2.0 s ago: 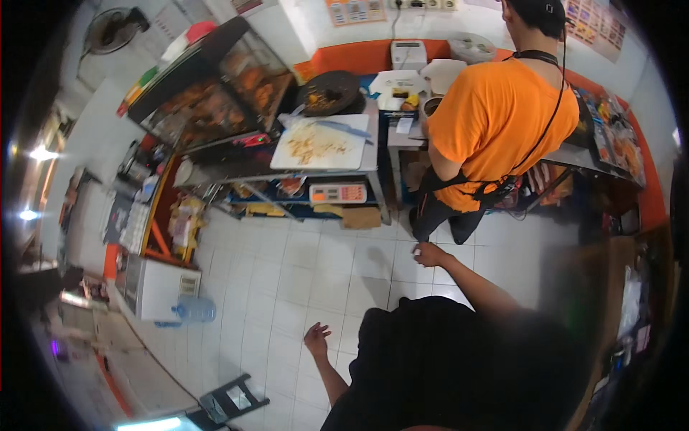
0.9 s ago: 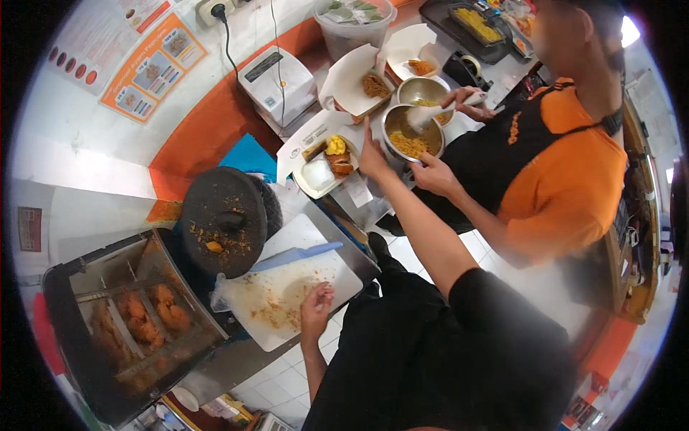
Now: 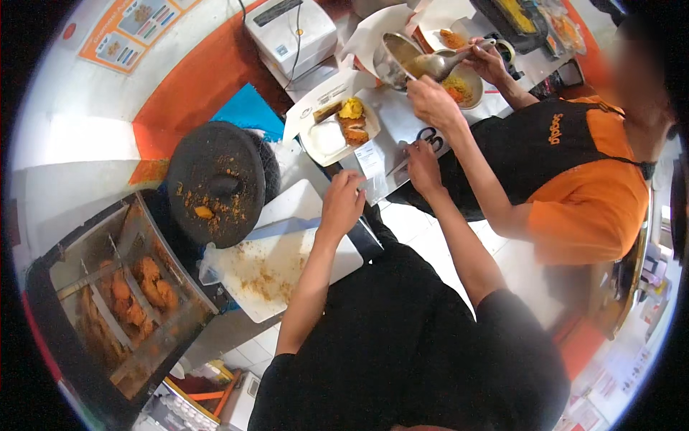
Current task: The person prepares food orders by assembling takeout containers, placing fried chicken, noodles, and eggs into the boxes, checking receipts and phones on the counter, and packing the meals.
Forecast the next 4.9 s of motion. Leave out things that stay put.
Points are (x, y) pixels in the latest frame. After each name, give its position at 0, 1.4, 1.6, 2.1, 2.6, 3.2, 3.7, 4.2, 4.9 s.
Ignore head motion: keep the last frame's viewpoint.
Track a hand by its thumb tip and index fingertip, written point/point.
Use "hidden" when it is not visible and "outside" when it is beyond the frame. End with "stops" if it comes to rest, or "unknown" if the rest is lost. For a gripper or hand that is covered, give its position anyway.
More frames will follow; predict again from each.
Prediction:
red pen: hidden hidden hidden hidden hidden hidden hidden (419, 305) (395, 164)
left hand: (361, 189)/(361, 178) (294, 243)/(289, 237) (306, 234)/(304, 230) (358, 288)/(362, 283) (401, 301)/(393, 296) (444, 332)/(438, 330) (414, 348)/(416, 344) (359, 333)/(352, 327) (370, 199)/(369, 182)
right hand: (411, 154)/(409, 148) (381, 160)/(380, 149) (379, 171)/(378, 157) (485, 253)/(484, 254) (530, 128)/(528, 123) (480, 96)/(474, 88) (519, 241)/(520, 236) (415, 298)/(416, 293) (377, 159)/(374, 154)

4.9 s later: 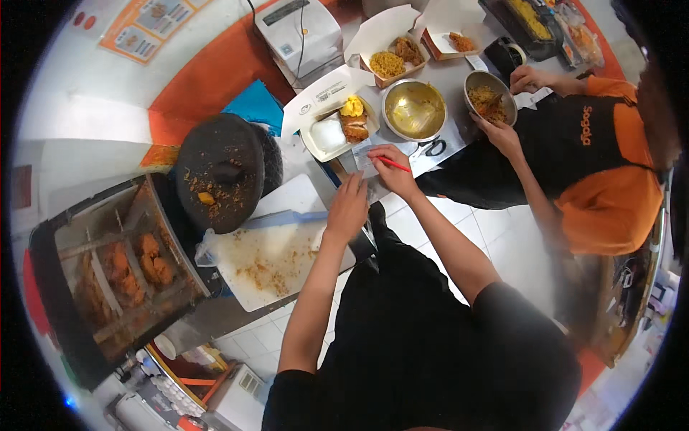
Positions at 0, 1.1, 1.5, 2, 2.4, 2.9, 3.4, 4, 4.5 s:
red pen: (393, 164) (383, 172) (387, 173) (387, 171) (388, 170) (387, 167) (392, 159) (379, 163) (379, 163)
left hand: (366, 197)/(366, 179) (365, 201)/(365, 181) (364, 201)/(365, 178) (363, 201)/(365, 178) (364, 201)/(365, 178) (361, 201)/(364, 179) (360, 199)/(363, 179) (308, 123)/(307, 101) (343, 154)/(325, 127)
right hand: (376, 157)/(374, 153) (369, 165)/(371, 163) (371, 169)/(373, 166) (372, 167)/(374, 165) (372, 168)/(374, 166) (374, 164)/(376, 162) (375, 159)/(376, 161) (381, 116)/(381, 99) (352, 142)/(344, 100)

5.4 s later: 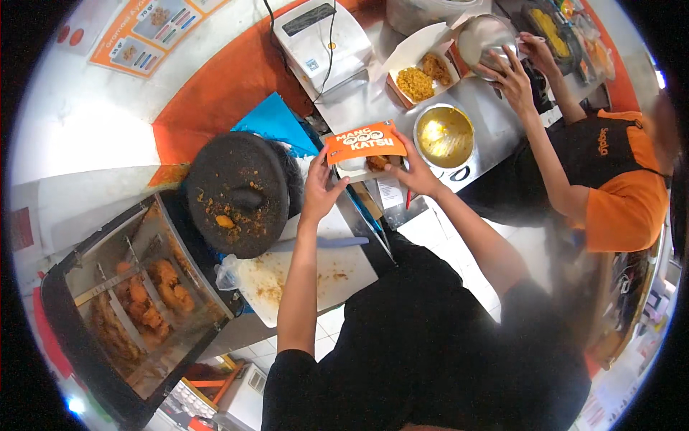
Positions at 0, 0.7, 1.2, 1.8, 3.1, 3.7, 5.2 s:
orange Mang Katsu takeout box: (364, 149) (364, 150) (366, 153) (368, 155) (371, 122) stops
left hand: (352, 180)/(327, 142) (354, 180)/(327, 143) (354, 197)/(335, 154) (348, 184)/(345, 153) (368, 143)/(362, 118) (398, 157)/(387, 145) (423, 177)/(413, 163)
right hand: (387, 167)/(393, 128) (385, 160)/(392, 127) (395, 183)/(398, 136) (395, 176)/(396, 137) (391, 164)/(384, 148) (498, 153)/(494, 147) (536, 104)/(536, 99)

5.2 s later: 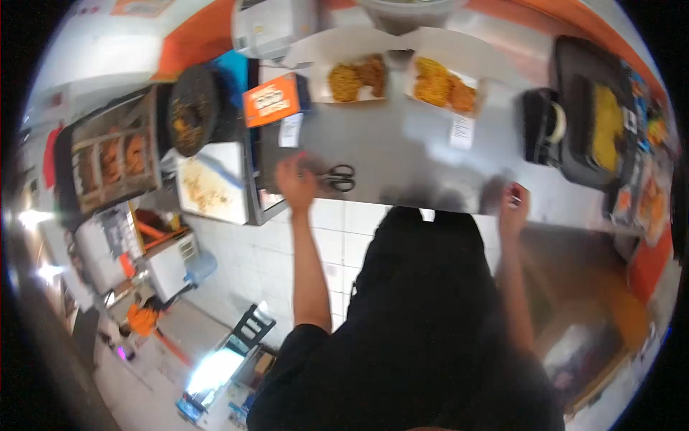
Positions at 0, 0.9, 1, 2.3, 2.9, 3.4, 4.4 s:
red pen: hidden (423, 117) (422, 116) (411, 93) (498, 167) (477, 164) (477, 164)
black mesh food cover: (592, 113) (592, 113) (592, 113) (592, 113) (592, 113) (592, 113) (612, 124)
left hand: (308, 170)/(302, 154) (440, 128)/(450, 116) (440, 125)/(449, 115) (425, 101)/(421, 92) (491, 205)/(505, 192) (460, 228)/(461, 203) (485, 225)/(478, 200)
right hand: (505, 184)/(513, 179) (456, 167)/(459, 147) (456, 167)/(459, 147) (458, 170)/(463, 151) (504, 188)/(502, 188) (579, 206)/(567, 197) (623, 170)/(617, 161)

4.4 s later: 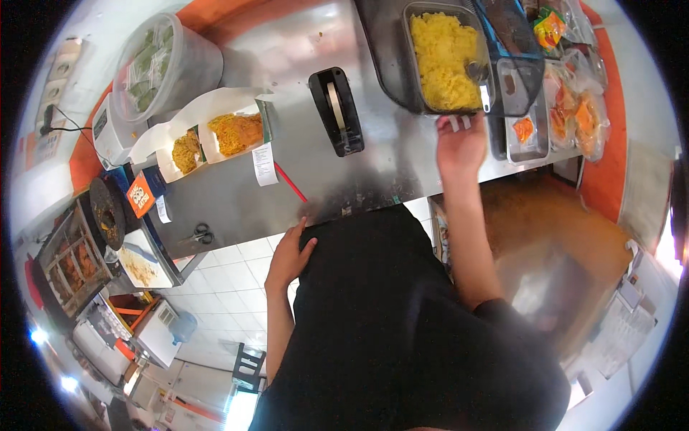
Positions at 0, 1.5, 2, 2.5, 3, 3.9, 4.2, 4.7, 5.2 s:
black mesh food cover: (447, 56) outside stops
small serving scoop: (478, 78) (438, 85) (447, 102) (462, 81) (346, 109) (357, 69) (462, 58) (436, 101) (456, 86)
left hand: (316, 238)/(304, 215) (448, 130)/(438, 101) (448, 127)/(448, 108) (442, 128)/(417, 102) (365, 197)/(375, 176) (341, 229)/(350, 202) (438, 160)/(428, 130) (442, 126)/(434, 103) (441, 136)/(428, 115)
right hand: (481, 106)/(467, 99) (451, 107)/(449, 101) (466, 110)/(465, 107) (481, 96)/(476, 99) (377, 116)/(368, 116) (366, 95)/(360, 88) (472, 82)/(465, 66) (456, 115)/(445, 105) (473, 98)/(463, 93)

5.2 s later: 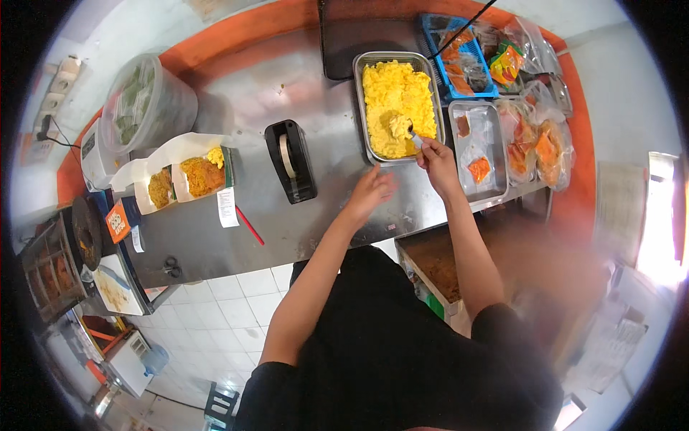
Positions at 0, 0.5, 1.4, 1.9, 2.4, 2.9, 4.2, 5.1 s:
small serving scoop: (407, 131) (329, 134) (179, 177) (363, 141) (404, 150) (368, 150) stops
clear packet of green leaves: hidden hidden hidden hidden (130, 96) (112, 94) (158, 247) (219, 186)
left hand: (389, 181)/(380, 161) (300, 262)/(307, 240) (192, 290)/(197, 275) (120, 157)/(119, 139) (134, 92)/(133, 80) (115, 90)/(118, 85) (148, 239)/(151, 235) (130, 194)/(128, 192)
right hand: (422, 142)/(413, 138) (351, 139)/(342, 134) (182, 189)/(181, 185) (371, 162)/(372, 154) (411, 170)/(420, 160) (388, 187)/(400, 177) (168, 234)/(164, 225) (219, 176)/(219, 171)

